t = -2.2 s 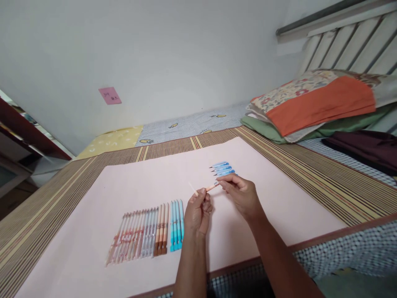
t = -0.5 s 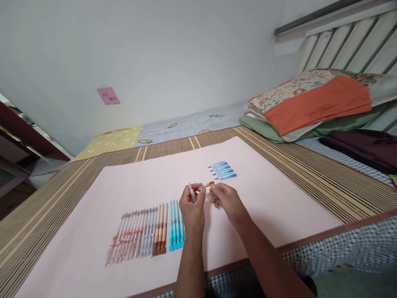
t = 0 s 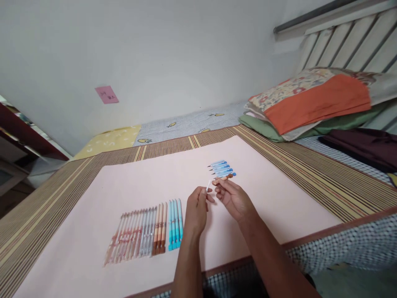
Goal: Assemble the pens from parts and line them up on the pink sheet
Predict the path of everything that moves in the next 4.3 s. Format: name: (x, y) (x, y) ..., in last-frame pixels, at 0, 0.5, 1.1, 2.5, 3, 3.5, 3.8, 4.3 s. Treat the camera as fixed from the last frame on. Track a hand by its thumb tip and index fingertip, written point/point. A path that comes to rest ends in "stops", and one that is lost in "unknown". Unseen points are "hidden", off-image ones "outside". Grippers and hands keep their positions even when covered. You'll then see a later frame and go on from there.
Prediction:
peach pen with brown bear top: (221, 179) (221, 179) (216, 187) (216, 185) stops
left hand: (206, 187)/(212, 190) (213, 192)/(213, 200) (214, 196)/(215, 196) (215, 192)/(213, 193) (214, 190)/(208, 186) (217, 191)/(210, 184) (219, 191)/(211, 180) (223, 195)/(212, 180)
right hand: (218, 179)/(217, 181) (218, 180)/(215, 179) (214, 188)/(213, 189) (216, 188)/(211, 189) (214, 188)/(209, 188) (216, 185)/(210, 188) (212, 187)/(217, 195) (212, 186)/(212, 194)

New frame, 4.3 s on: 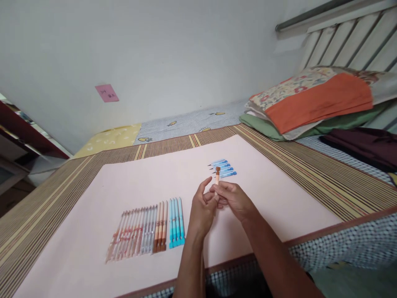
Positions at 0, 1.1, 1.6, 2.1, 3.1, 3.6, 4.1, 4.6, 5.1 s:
peach pen with brown bear top: (217, 181) (221, 199) (220, 197) (222, 195) (216, 186) (190, 198) (168, 267) (169, 243) (167, 229)
left hand: (224, 194)/(213, 179) (226, 201)/(228, 199) (224, 197)/(228, 196) (227, 199)/(228, 198) (202, 190)/(209, 184) (190, 193)/(194, 198) (169, 270)/(180, 273) outside outside
right hand: (213, 185)/(213, 192) (230, 179)/(222, 174) (231, 176)/(226, 164) (232, 176)/(225, 171) (228, 186)/(222, 185) (198, 216)/(193, 207) outside (176, 278)/(171, 281) (171, 248)/(166, 252)

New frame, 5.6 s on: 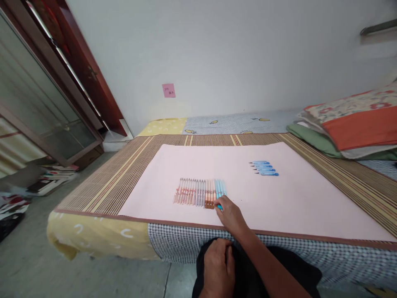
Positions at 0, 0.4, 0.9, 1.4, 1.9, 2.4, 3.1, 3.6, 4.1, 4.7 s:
left hand: (226, 248)/(234, 248) (226, 248)/(233, 248) (224, 248)/(231, 247) (223, 247)/(230, 246) (221, 247)/(228, 245) stops
right hand: (218, 206)/(215, 207) (218, 206)/(215, 207) (221, 185)/(214, 182) (216, 183)/(212, 179) (217, 182)/(211, 180) (219, 183)/(211, 178) (217, 183)/(209, 180) (216, 184)/(210, 180) (217, 204)/(215, 203) (216, 207)/(214, 206)

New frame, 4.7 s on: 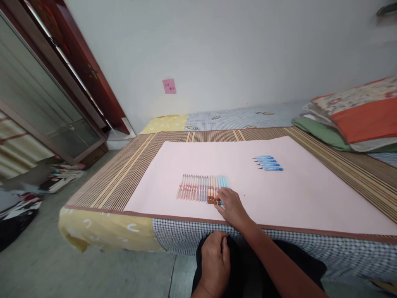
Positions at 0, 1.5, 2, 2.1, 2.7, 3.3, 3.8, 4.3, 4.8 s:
peach pen with brown bear top: (217, 189) (217, 189) (217, 191) (217, 192) (214, 208) (219, 210) (218, 195) (217, 189) (217, 189)
left hand: (222, 240)/(229, 239) (221, 239)/(229, 239) (221, 236)/(228, 236) (219, 227)/(225, 230) (223, 215)/(227, 218) (225, 216)/(228, 220) (216, 231)/(220, 228) (217, 236)/(224, 233) (217, 236)/(224, 234)
right hand: (219, 202)/(217, 201) (218, 201)/(216, 201) (220, 196)/(222, 196) (222, 200)/(224, 200) (233, 231)/(231, 225) (231, 233)/(227, 236) (223, 210)/(221, 212) (218, 204)/(216, 206) (218, 203)/(216, 205)

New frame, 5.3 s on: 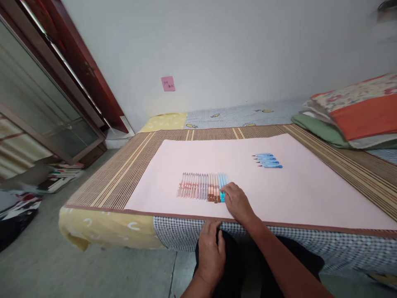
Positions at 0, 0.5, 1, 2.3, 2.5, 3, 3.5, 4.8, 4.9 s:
left hand: (217, 232)/(223, 224) (217, 219)/(221, 208) (217, 220)/(221, 209) (220, 216)/(222, 199) (219, 216)/(223, 201) (219, 218)/(224, 204) (220, 218)/(225, 203) (229, 220)/(233, 207) (229, 220)/(233, 207)
right hand: (227, 194)/(219, 193) (221, 200)/(216, 201) (222, 200)/(215, 200) (231, 198)/(224, 194) (232, 199)/(225, 196) (229, 200)/(221, 198) (233, 198)/(224, 194) (233, 201)/(223, 197) (233, 201)/(223, 197)

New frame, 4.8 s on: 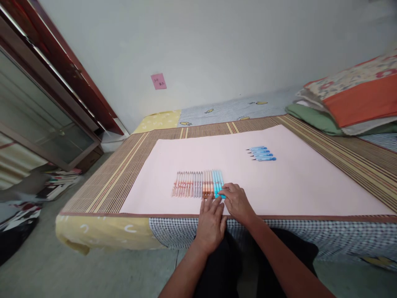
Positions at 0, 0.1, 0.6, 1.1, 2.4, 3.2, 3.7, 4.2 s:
left hand: (223, 216)/(227, 203) (224, 217)/(227, 203) (229, 221)/(231, 204) (224, 226)/(229, 215) (222, 262)/(225, 235) (225, 271)/(231, 246) (225, 261)/(229, 244) (237, 187)/(242, 184)
right hand: (227, 197)/(217, 194) (227, 197)/(217, 194) (231, 197)/(220, 194) (236, 197)/(228, 193) (258, 235)/(256, 237) (260, 234)/(258, 239) (257, 246)/(254, 245) unknown

